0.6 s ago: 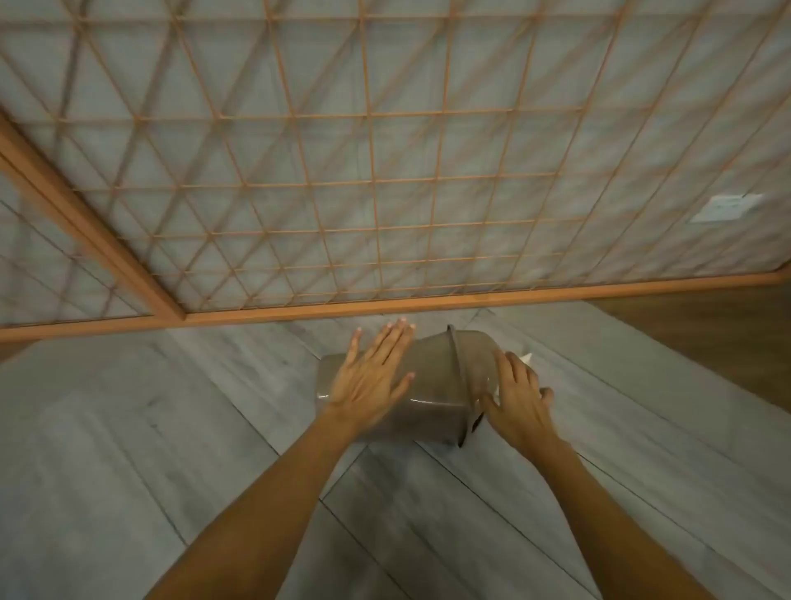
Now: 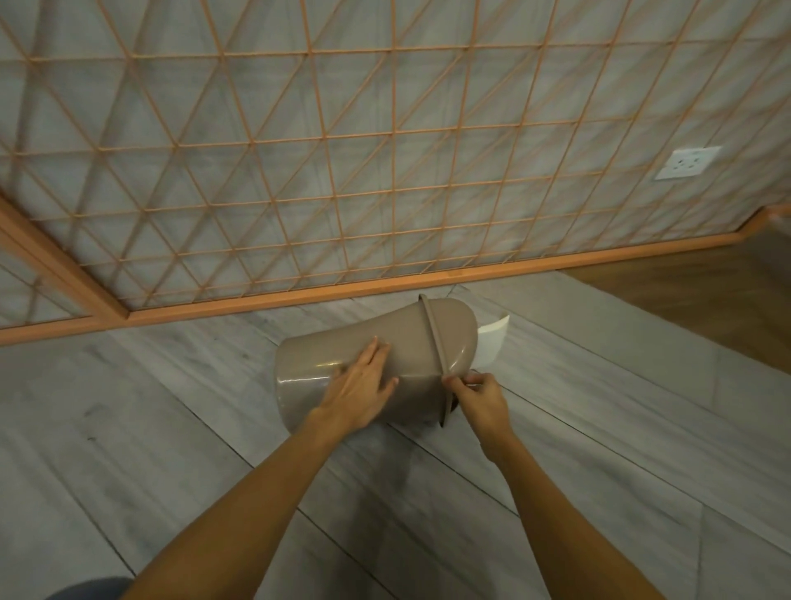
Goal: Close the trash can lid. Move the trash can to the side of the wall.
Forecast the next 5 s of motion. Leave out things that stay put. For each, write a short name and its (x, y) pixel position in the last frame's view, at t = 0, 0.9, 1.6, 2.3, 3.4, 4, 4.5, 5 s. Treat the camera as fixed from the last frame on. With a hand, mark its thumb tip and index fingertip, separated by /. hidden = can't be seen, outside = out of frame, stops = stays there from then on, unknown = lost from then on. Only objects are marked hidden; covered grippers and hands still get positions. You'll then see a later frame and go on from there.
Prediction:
taupe trash can with white swing lid: (381, 364) (376, 352) (362, 343) (347, 356) (356, 319) (352, 289) (348, 277) (343, 273)
left hand: (398, 376)/(387, 339) (410, 323)/(388, 324) (311, 341)/(307, 353) (305, 396)/(291, 397) (333, 350)/(306, 306) (331, 313)/(310, 280) (329, 295)/(307, 269) (321, 289)/(298, 261)
right hand: (448, 377)/(462, 382) (399, 345)/(409, 322) (448, 317)/(439, 333) (421, 322)/(411, 328) (396, 347)/(413, 289) (389, 311)/(404, 267) (384, 294)/(399, 254) (379, 290)/(401, 254)

